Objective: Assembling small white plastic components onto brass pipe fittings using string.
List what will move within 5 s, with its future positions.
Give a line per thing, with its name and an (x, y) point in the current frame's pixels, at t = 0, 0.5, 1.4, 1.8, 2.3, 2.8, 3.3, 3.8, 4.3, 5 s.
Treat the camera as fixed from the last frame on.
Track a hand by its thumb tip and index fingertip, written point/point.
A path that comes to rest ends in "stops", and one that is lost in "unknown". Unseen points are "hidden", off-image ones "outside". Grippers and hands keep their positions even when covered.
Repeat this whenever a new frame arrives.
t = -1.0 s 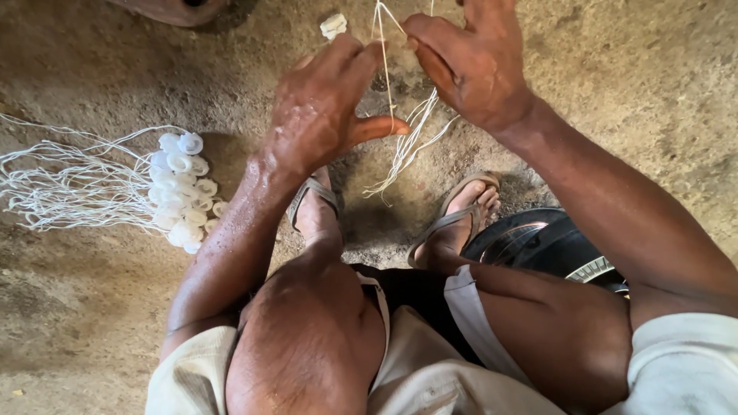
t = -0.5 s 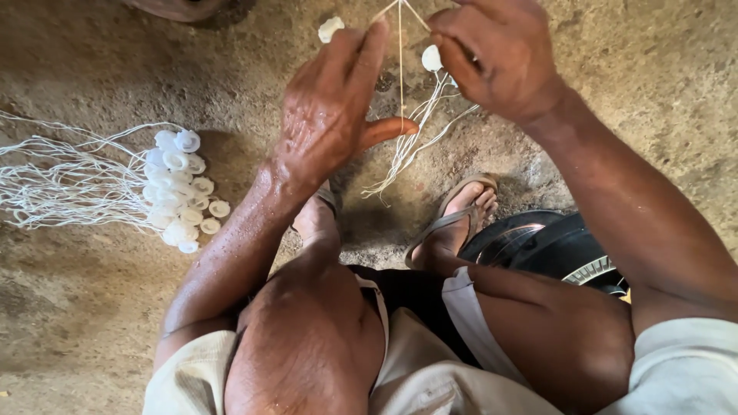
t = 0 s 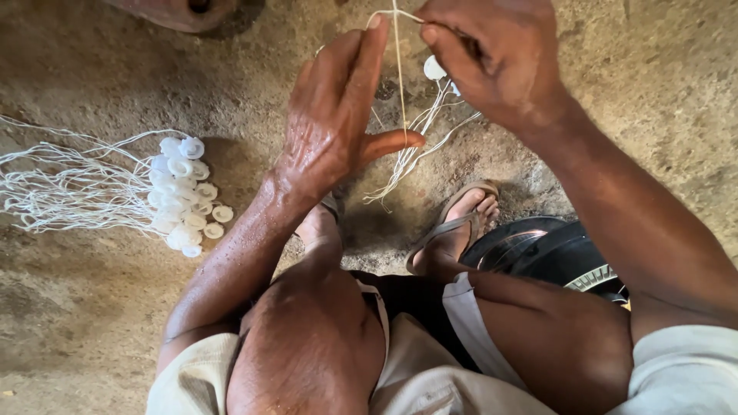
white string: (395, 16) (384, 28) (404, 12) (412, 6) (413, 7) (406, 1) (397, 5) (402, 4) stops
left hand: (421, 146)/(371, 30) (427, 141)/(374, 38) (350, 36)/(357, 37) (393, 21)/(396, 19) (400, 11)/(393, 23) (392, 5)/(395, 17) (391, 16)/(389, 21) (391, 12)/(394, 20) outside/(381, 11) outside/(390, 12)
right hand: (431, 20)/(429, 30) (395, 37)/(390, 27) (427, 26)/(422, 24) (421, 23)/(418, 21) (427, 19)/(432, 24) (421, 16)/(420, 16) (417, 15)/(419, 13) outside/(409, 3) outside/(409, 16) outside/(418, 23)

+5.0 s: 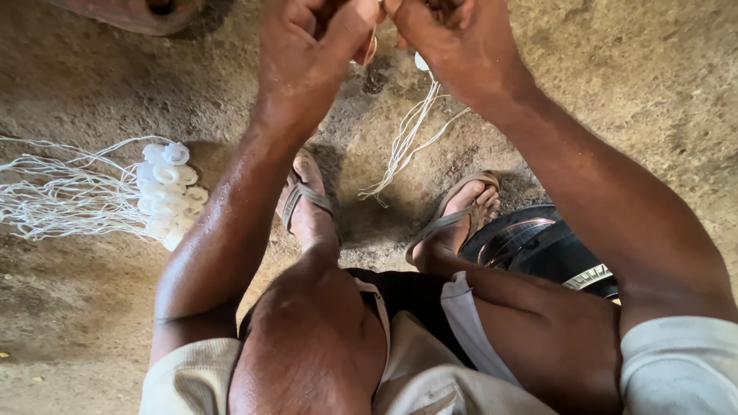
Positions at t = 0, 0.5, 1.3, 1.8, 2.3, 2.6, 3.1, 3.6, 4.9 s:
white string: (379, 5) (372, 19) (369, 14) (364, 29) (357, 2) (366, 2) outside outside outside
left hand: outside/(367, 19) outside/(362, 24) (351, 2)/(359, 16) (344, 6)/(349, 22) outside (358, 4)/outside outside/(346, 13) outside/(352, 8) outside/(339, 11)
right hand: outside/(399, 27) outside/(382, 14) outside outside (450, 2)/(385, 0) (405, 12)/(380, 9) outside/(381, 0) (381, 7)/(372, 4) (372, 8)/outside

